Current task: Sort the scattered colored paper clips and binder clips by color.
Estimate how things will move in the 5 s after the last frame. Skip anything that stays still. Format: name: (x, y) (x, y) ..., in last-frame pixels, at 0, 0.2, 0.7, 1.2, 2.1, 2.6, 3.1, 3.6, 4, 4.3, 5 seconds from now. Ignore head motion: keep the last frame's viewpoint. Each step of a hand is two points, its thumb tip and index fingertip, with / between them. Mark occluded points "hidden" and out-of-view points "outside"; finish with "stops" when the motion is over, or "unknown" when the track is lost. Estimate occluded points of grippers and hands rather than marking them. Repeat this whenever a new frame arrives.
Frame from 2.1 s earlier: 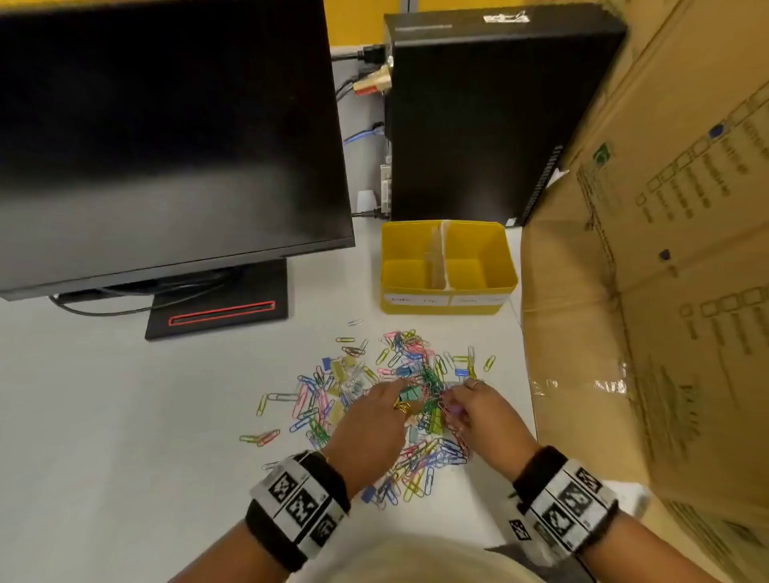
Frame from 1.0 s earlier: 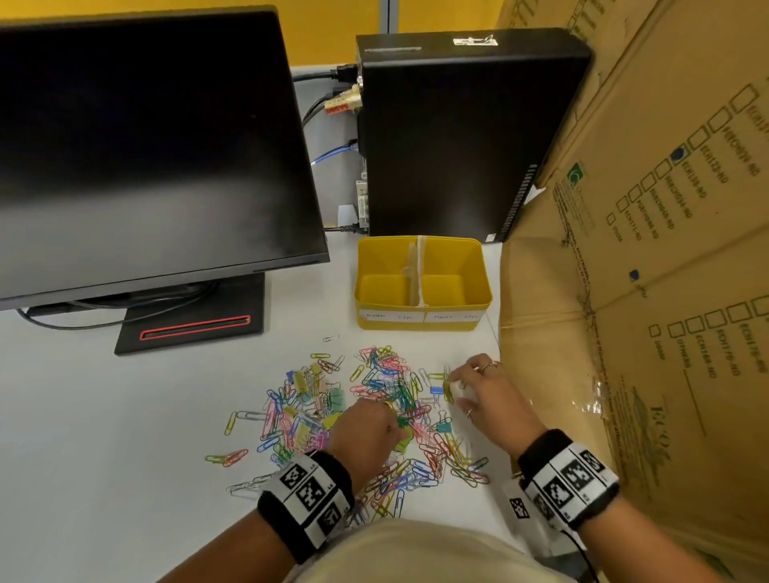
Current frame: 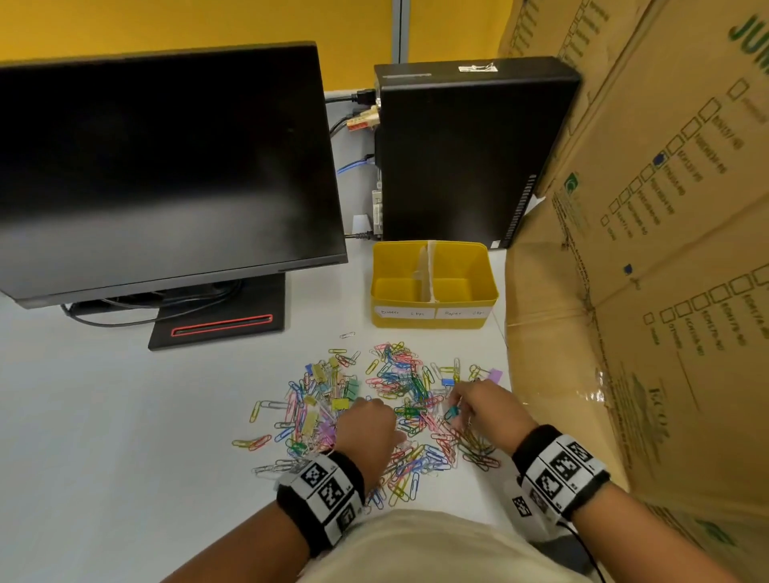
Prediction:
teal binder clip: (452, 412) (476, 390) (473, 396) (473, 396) (473, 396) (473, 396) (471, 386) hidden hidden hidden (472, 353)
small yellow binder clip: hidden hidden (377, 464) (376, 465) (380, 442) hidden hidden hidden hidden hidden (499, 364)
small blue binder clip: (447, 382) (447, 382) (447, 382) (447, 382) (447, 382) (447, 382) (447, 382) (447, 382) (464, 361) (469, 359) (481, 355)
left hand: (404, 428)/(376, 427) (389, 424)/(369, 424) (344, 419)/(343, 419) (356, 481)/(349, 479) (316, 466)/(319, 457) (393, 387)/(385, 392) (376, 376)/(381, 383) (349, 359)/(352, 360) (380, 373)/(378, 363) (399, 380)/(401, 372) (386, 507)/(384, 505)
right hand: (475, 413)/(452, 407) (488, 394)/(474, 386) (431, 433)/(409, 419) (389, 458)/(393, 464) (379, 445)/(375, 435) (490, 379)/(477, 381) (472, 386)/(475, 381) (449, 385)/(444, 385) (475, 370)/(465, 364) (488, 373)/(448, 353) (489, 479)/(482, 453)

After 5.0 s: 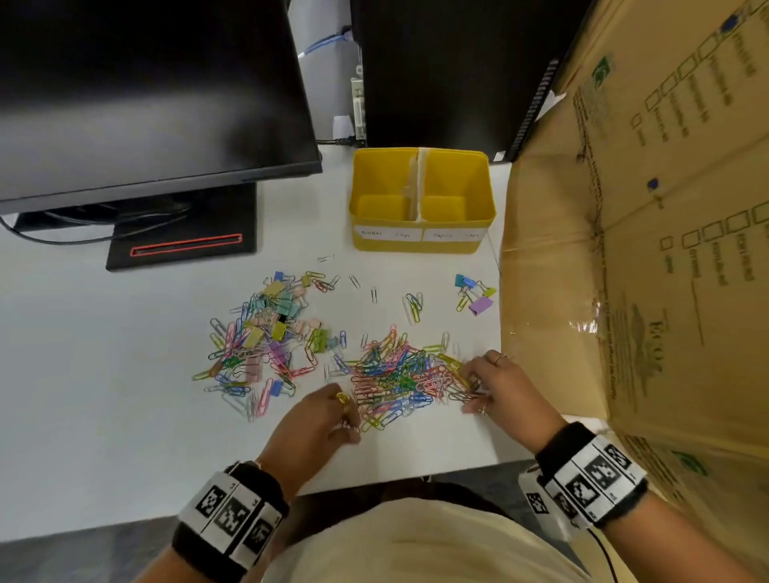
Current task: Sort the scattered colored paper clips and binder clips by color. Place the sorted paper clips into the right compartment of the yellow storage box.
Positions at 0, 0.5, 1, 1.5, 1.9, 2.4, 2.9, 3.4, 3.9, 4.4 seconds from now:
bunch of colored paper clips: hidden hidden (377, 324) (442, 163) (436, 205) (436, 205) (436, 205) (436, 205) hidden hidden
bunch of colored paper clips: hidden hidden (462, 354) (492, 193) (460, 204) (460, 204) (460, 204) (460, 204) hidden hidden
bunch of colored paper clips: hidden hidden hidden hidden hidden hidden hidden (387, 346) (407, 240) (452, 191)
bunch of colored paper clips: hidden hidden hidden hidden hidden hidden hidden (429, 354) (473, 187) (470, 197)
left hand: (359, 431)/(358, 429) (378, 381)/(375, 370) (378, 334)/(381, 332) (450, 165)/(447, 163) (406, 212)/(403, 228) (413, 349)/(389, 311) (411, 346)/(387, 317) (392, 353)/(391, 340) (419, 220)/(422, 212) (458, 175)/(459, 173)
right hand: (467, 406)/(462, 381) (441, 382)/(433, 334) (488, 361)/(455, 349) (480, 194)/(479, 183) (499, 272)/(474, 261) (451, 352)/(434, 324) (450, 382)/(443, 341) (454, 357)/(433, 344) (474, 186)/(461, 180) (484, 208)/(473, 203)

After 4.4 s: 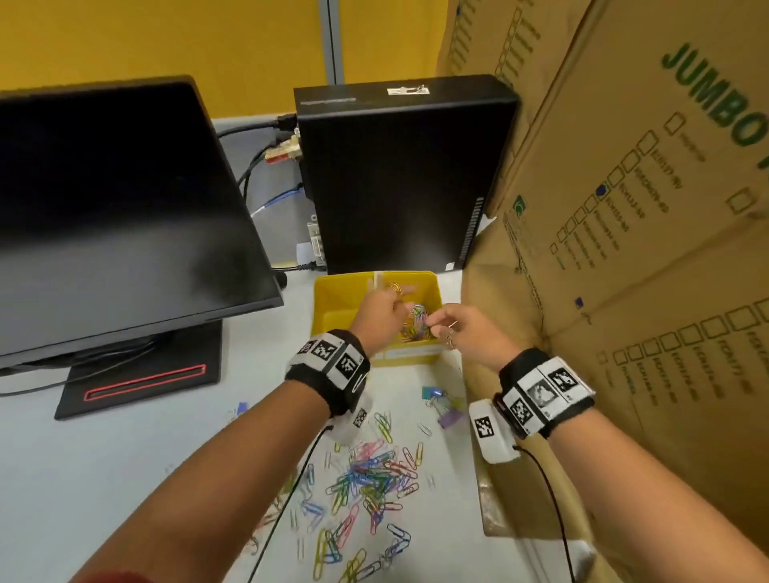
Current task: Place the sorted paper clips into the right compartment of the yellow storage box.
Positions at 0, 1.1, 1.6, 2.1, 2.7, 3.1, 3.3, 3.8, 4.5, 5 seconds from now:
bunch of colored paper clips: hidden (346, 464) (406, 301) hidden hidden hidden hidden hidden hidden hidden
bunch of colored paper clips: hidden (412, 464) (424, 307) hidden hidden hidden hidden hidden hidden hidden
bunch of colored paper clips: hidden hidden hidden hidden (364, 469) (374, 384) (398, 302) hidden hidden hidden
bunch of colored paper clips: hidden hidden hidden hidden (393, 470) (410, 355) (420, 298) hidden hidden hidden
left hand: (409, 302)/(411, 297) (345, 459)/(350, 459) (397, 288)/(396, 299) (379, 544)/(363, 486) (354, 473)/(361, 462) (375, 388)/(373, 387) (397, 304)/(393, 306) (359, 438)/(362, 407) outside/(319, 520) (352, 554)/(331, 526)
right hand: (436, 330)/(427, 325) (427, 463)/(410, 468) (419, 310)/(421, 300) (387, 444)/(374, 412) (411, 467)/(388, 459) (408, 371)/(403, 358) (413, 303)/(414, 298) (430, 498)/(421, 449) (388, 571)/(373, 443) (389, 551)/(366, 440)

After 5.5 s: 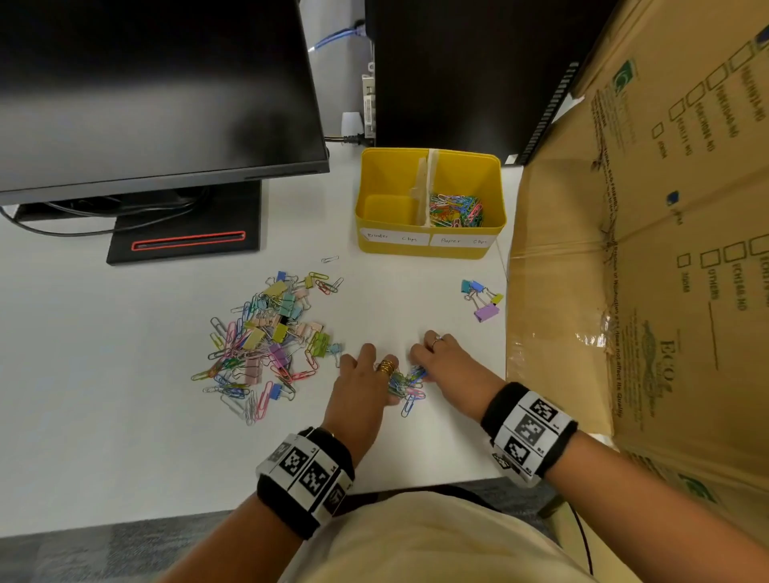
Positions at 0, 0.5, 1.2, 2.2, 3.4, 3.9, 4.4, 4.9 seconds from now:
bunch of colored paper clips: (394, 382) (399, 318) hidden hidden hidden hidden hidden hidden
bunch of colored paper clips: (417, 375) (435, 323) hidden hidden hidden hidden hidden hidden
bunch of colored paper clips: hidden hidden hidden (392, 396) (449, 178) hidden hidden hidden
bunch of colored paper clips: hidden hidden hidden hidden hidden (411, 396) (407, 395) (389, 383)
left hand: (390, 389)/(393, 357) (402, 319)/(400, 314) (457, 187)/(457, 185) (386, 404)/(396, 352) (453, 181)/(439, 184) (412, 335)/(424, 326) (362, 414)/(371, 365) (361, 442)/(359, 442)
right hand: (439, 367)/(415, 356) (432, 326)/(425, 326) (492, 256)/(478, 246) (419, 404)/(400, 362) (474, 192)/(475, 191) (482, 384)/(444, 374) (412, 453)/(414, 385) (413, 441)/(398, 427)

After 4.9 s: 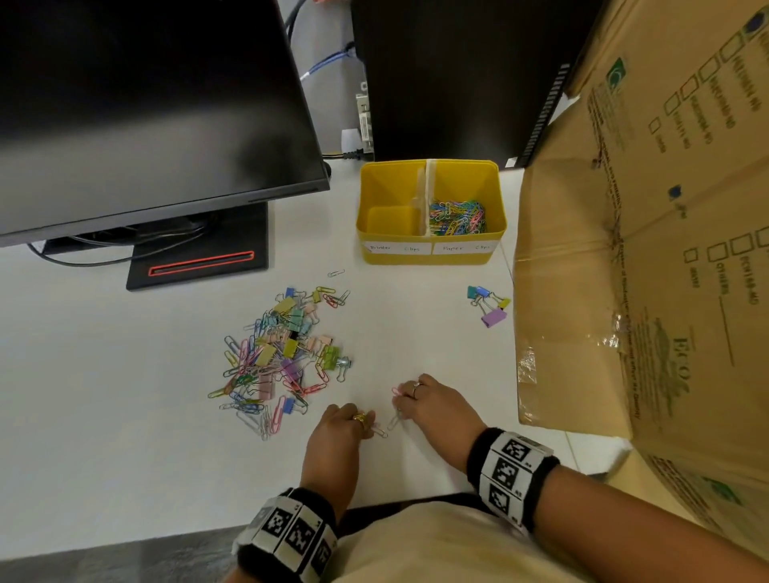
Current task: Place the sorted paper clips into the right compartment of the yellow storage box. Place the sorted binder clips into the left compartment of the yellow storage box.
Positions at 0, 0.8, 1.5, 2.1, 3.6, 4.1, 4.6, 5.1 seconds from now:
bunch of colored paper clips: (399, 393) (437, 289) (468, 203) hidden hidden hidden hidden hidden
left hand: (374, 453)/(372, 453) (352, 409)/(368, 388) (463, 189)/(451, 193) (377, 420)/(349, 379) (325, 434)/(336, 416) (402, 304)/(409, 304) (422, 220)/(420, 195) (294, 419)/(298, 392)
right hand: (426, 451)/(411, 437) (417, 390)/(395, 387) (467, 209)/(468, 200) (446, 420)/(436, 420) (361, 407)/(352, 408) (448, 313)/(436, 313) (471, 220)/(468, 205) (341, 354)/(327, 348)

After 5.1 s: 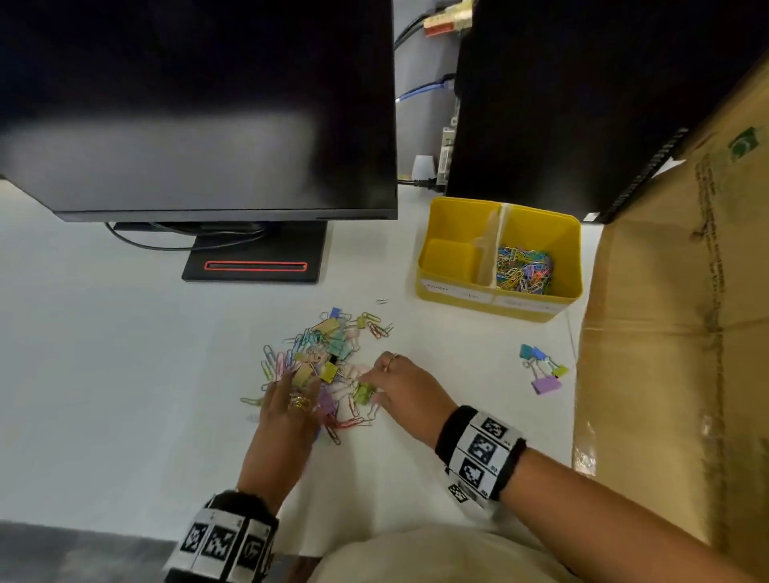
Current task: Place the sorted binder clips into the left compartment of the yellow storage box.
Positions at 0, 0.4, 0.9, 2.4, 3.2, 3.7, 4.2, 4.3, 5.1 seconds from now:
lime green binder clip: (364, 393) (454, 370) (506, 361) hidden hidden (499, 376) (499, 376) (499, 376) hidden
large purple binder clip: (326, 403) (385, 417) (382, 392) (364, 399) (377, 429) (363, 403) (291, 395) (268, 401) (250, 416)
green paper clip: hidden hidden hidden (460, 322) (452, 368) (568, 258) hidden hidden hidden
pink paper clip: hidden hidden hidden (436, 383) (398, 390) (526, 290) hidden hidden hidden
left hand: (317, 446)/(325, 418) (380, 410)/(387, 388) (380, 385)/(383, 394) (361, 376)/(381, 397) (389, 421)/(394, 409) (358, 389)/(376, 404) (286, 379)/(303, 384) (288, 384)/(289, 393) (343, 408)/(357, 384)
right hand: (377, 391)/(363, 381) (469, 381)/(454, 364) (516, 381)/(503, 354) (436, 319)/(434, 357) (399, 383)/(398, 394) (543, 281)/(528, 286) (442, 351)/(434, 352) (406, 402)/(402, 398) (465, 382)/(460, 365)

